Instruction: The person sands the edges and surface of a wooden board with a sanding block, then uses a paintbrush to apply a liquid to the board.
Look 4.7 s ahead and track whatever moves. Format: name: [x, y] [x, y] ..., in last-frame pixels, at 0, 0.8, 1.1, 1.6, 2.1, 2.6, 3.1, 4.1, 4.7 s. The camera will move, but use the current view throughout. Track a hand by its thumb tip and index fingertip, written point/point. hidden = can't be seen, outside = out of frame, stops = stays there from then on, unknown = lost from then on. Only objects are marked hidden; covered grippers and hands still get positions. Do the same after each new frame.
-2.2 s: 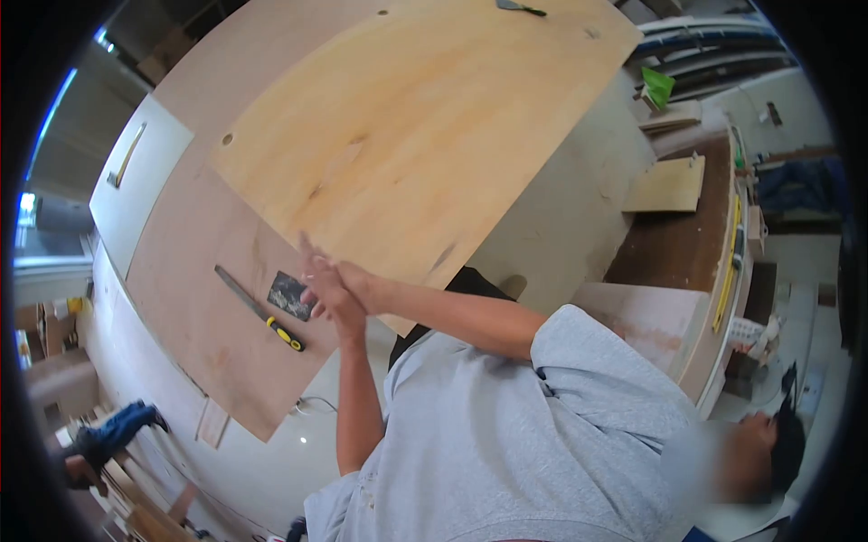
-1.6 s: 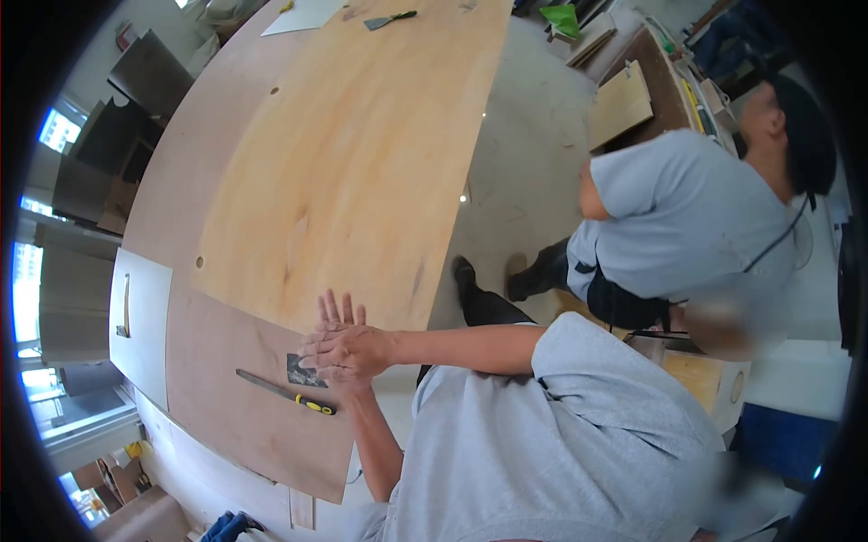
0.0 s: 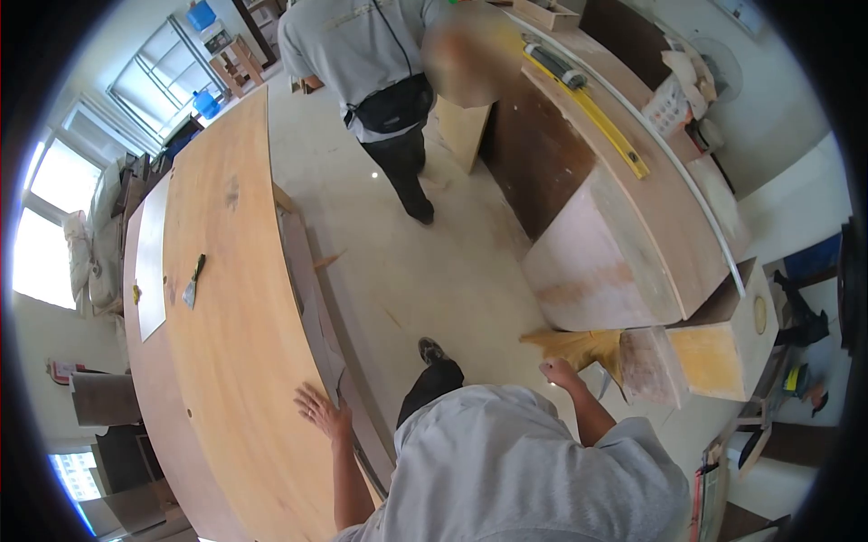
yellow-handled paintbrush: hidden hidden hidden hidden outside outside outside [359, 290] [247, 446]
left hand: [340, 402]/[302, 384] [294, 249]/[269, 228] [292, 215]/[266, 205] [282, 154]/[262, 144] [285, 159]/[262, 153] [372, 177]/[359, 197] [345, 132]/[332, 141] [379, 314]/[374, 313] [449, 458]/[453, 462]
right hand: [542, 366]/[543, 369] [493, 285]/[498, 285] [483, 185]/[488, 189] [405, 65]/[412, 63] outside [445, 1]/outside outside [372, 247]/[364, 268] [252, 443]/[243, 445]

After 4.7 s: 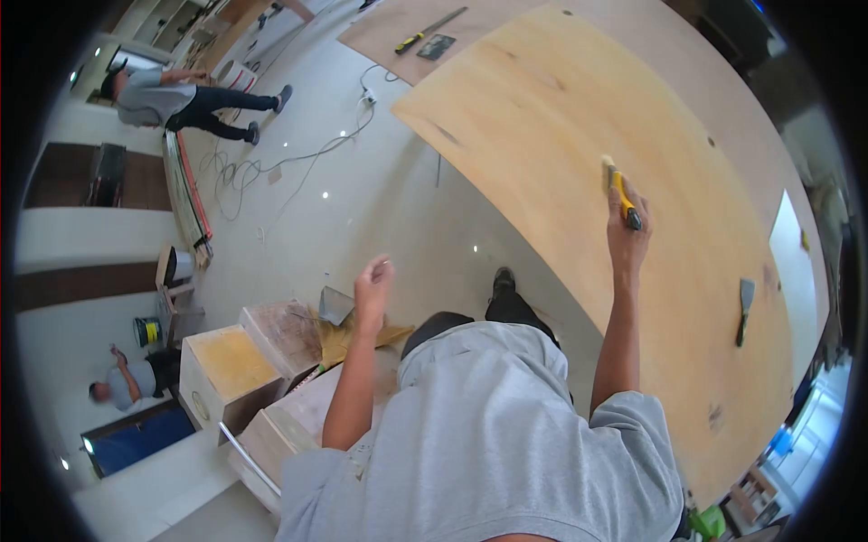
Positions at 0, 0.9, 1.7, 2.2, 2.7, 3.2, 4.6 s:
yellow-handled paintbrush: [620, 191] [428, 51] [410, 28] [394, 26] [350, 15] [348, 68] outside
metal file with yellow-black handle: [430, 30] [430, 30] [423, 18] [381, 11] [341, 9] [302, 30] outside
dark square of sandpaper: [435, 47] [435, 47] [427, 32] [392, 13] [339, 14] [298, 38] [378, 14]
left hand: [394, 268]/[391, 260] [422, 53]/[412, 30] [412, 33]/[416, 32] [381, 13]/[391, 10] [328, 20]/[342, 18] [292, 47]/[295, 44] [366, 14]/[376, 1]
right hand: [616, 191]/[629, 177] [437, 68]/[441, 59] [423, 26]/[426, 30] [404, 26]/[410, 32] [357, 29]/[361, 24] [348, 79]/[352, 69] [372, 9]/[373, 5]

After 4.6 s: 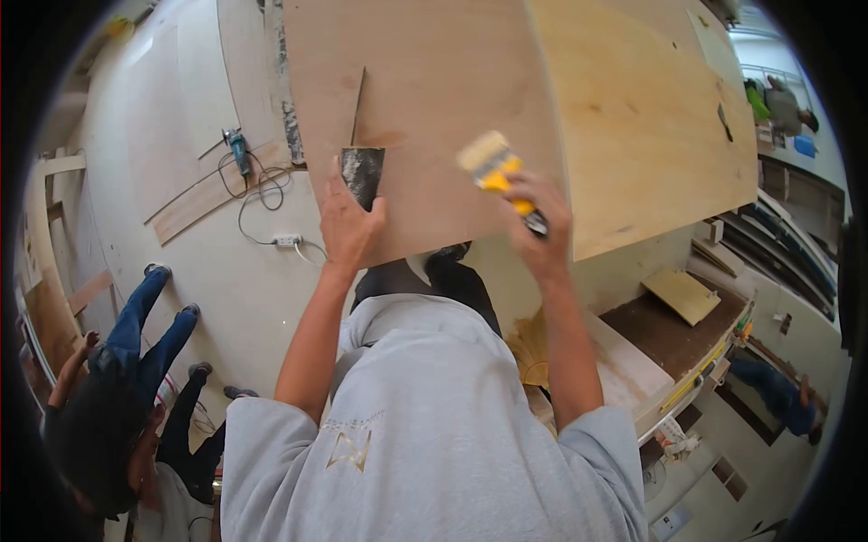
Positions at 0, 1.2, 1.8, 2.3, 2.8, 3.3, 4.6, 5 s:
yellow-handled paintbrush: [503, 182] outside [529, 54] [568, 256] [538, 200] [543, 251] [630, 242] [699, 259]
metal file with yellow-black handle: [355, 133] [353, 131] [345, 117] [354, 124] [355, 127] [381, 118] [448, 145] [413, 130]
dark square of sandpaper: [362, 175] [386, 161] [380, 152] [389, 163] [388, 164] [410, 158] [452, 169] [416, 157]
left hand: [373, 198]/[336, 160] [400, 196]/[390, 147] [388, 191]/[379, 145] [395, 190]/[390, 146] [396, 191]/[390, 148] [428, 185]/[426, 143] [469, 235]/[464, 202] [457, 192]/[435, 159]
right hand: [511, 201]/[513, 196] outside [513, 49]/[532, 47] [572, 249]/[577, 257] [551, 219]/[552, 211] [546, 263]/[554, 260] [626, 247]/[623, 232] [700, 252]/[704, 249]

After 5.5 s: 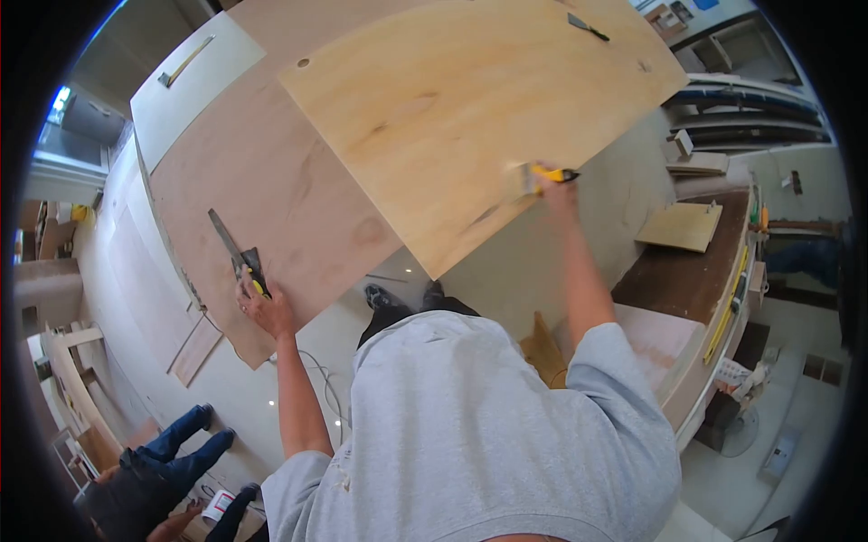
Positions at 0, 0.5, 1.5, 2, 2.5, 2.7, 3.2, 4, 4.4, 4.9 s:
yellow-handled paintbrush: [545, 176] [445, 192] [555, 168] [604, 117] [426, 226] [468, 116] [520, 90] [552, 98] [378, 180] [555, 75]
metal file with yellow-black handle: [239, 255] [259, 244] [272, 251] stops
dark square of sandpaper: [248, 270] [279, 258] [285, 264] stops
left hand: [267, 277]/[245, 267] [292, 261]/[263, 253] [454, 222]/[440, 195] [451, 249]/[441, 248] [448, 309]/[438, 309] [438, 307]/[429, 300] [433, 261]/[426, 241] [390, 291]/[389, 277] [389, 267]/[388, 254] [403, 214]/[401, 198]
right hand: [536, 174]/[536, 163] [434, 197]/[428, 185] [551, 170]/[545, 161] [602, 113]/[599, 108] [428, 222]/[412, 220] [468, 116]/[456, 111] [514, 89]/[510, 87] [538, 94]/[546, 96] [380, 192]/[376, 188] [552, 69]/[555, 66]

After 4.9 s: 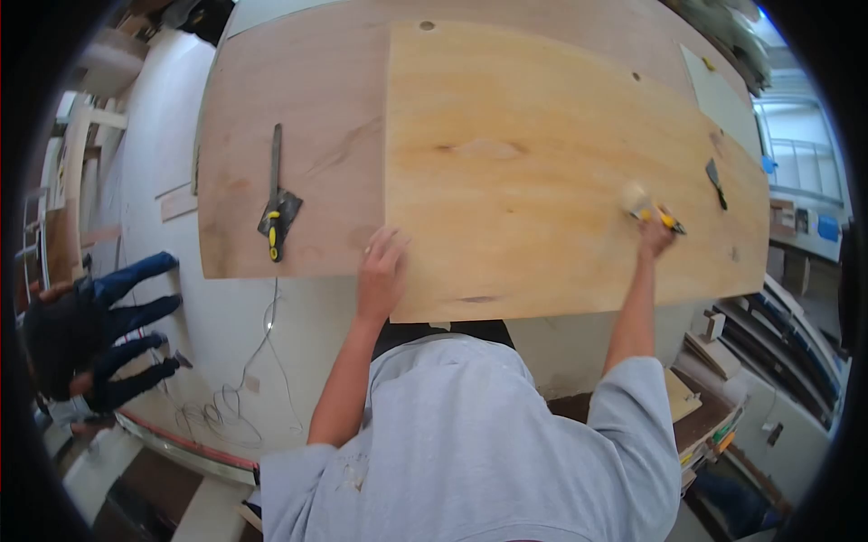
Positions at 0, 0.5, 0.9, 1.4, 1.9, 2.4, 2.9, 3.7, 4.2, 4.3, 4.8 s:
yellow-handled paintbrush: [652, 214] [462, 77] [361, 32] [322, 90] [353, 256] [344, 188] [431, 189] [544, 111] [423, 97] [482, 81] [407, 63]
left hand: [402, 256]/[410, 240] [406, 280]/[408, 266] [376, 313]/[374, 299] [393, 323]/[387, 304] [428, 338]/[397, 332] [428, 361]/[411, 354] [453, 322]/[453, 306] [442, 228]/[446, 209] [424, 171]/[416, 151] [426, 167]/[416, 147] [433, 165]/[417, 141]
right hand: [654, 207]/[660, 205] [453, 69]/[455, 66] [349, 41]/[354, 34] [310, 105]/[321, 98] [326, 276]/[329, 278] [339, 225]/[328, 221] [426, 191]/[422, 193] [552, 101]/[548, 103] [422, 87]/[423, 93] [488, 73]/[488, 76] [409, 53]/[412, 58]

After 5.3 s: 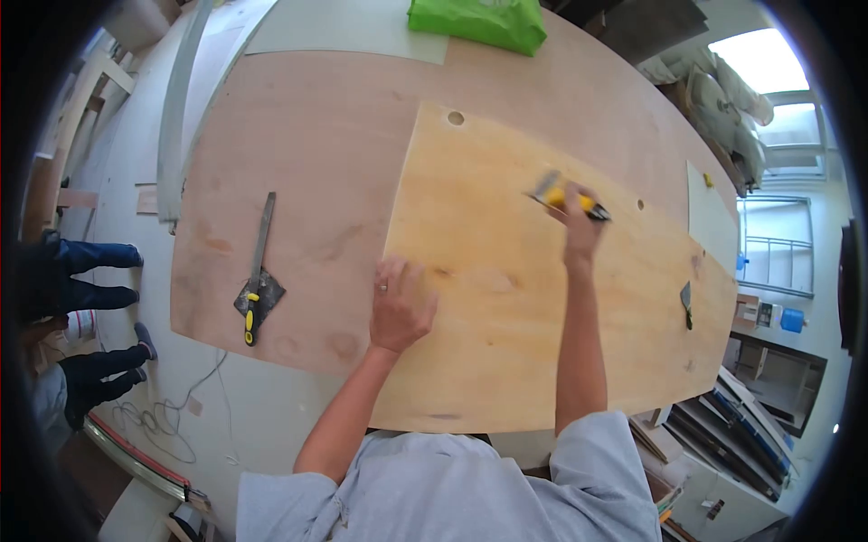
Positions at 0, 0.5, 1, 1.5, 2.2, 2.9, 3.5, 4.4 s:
yellow-handled paintbrush: [564, 199] [509, 130] [590, 189] [493, 143] [592, 205] [428, 80] [406, 79] [443, 74]
right hand: [569, 185]/[565, 187] [491, 113]/[501, 120] [599, 180]/[595, 181] [489, 132]/[487, 138] [599, 200]/[596, 196] [417, 68]/[426, 74] [397, 65]/[405, 73] [445, 56]/[446, 63]

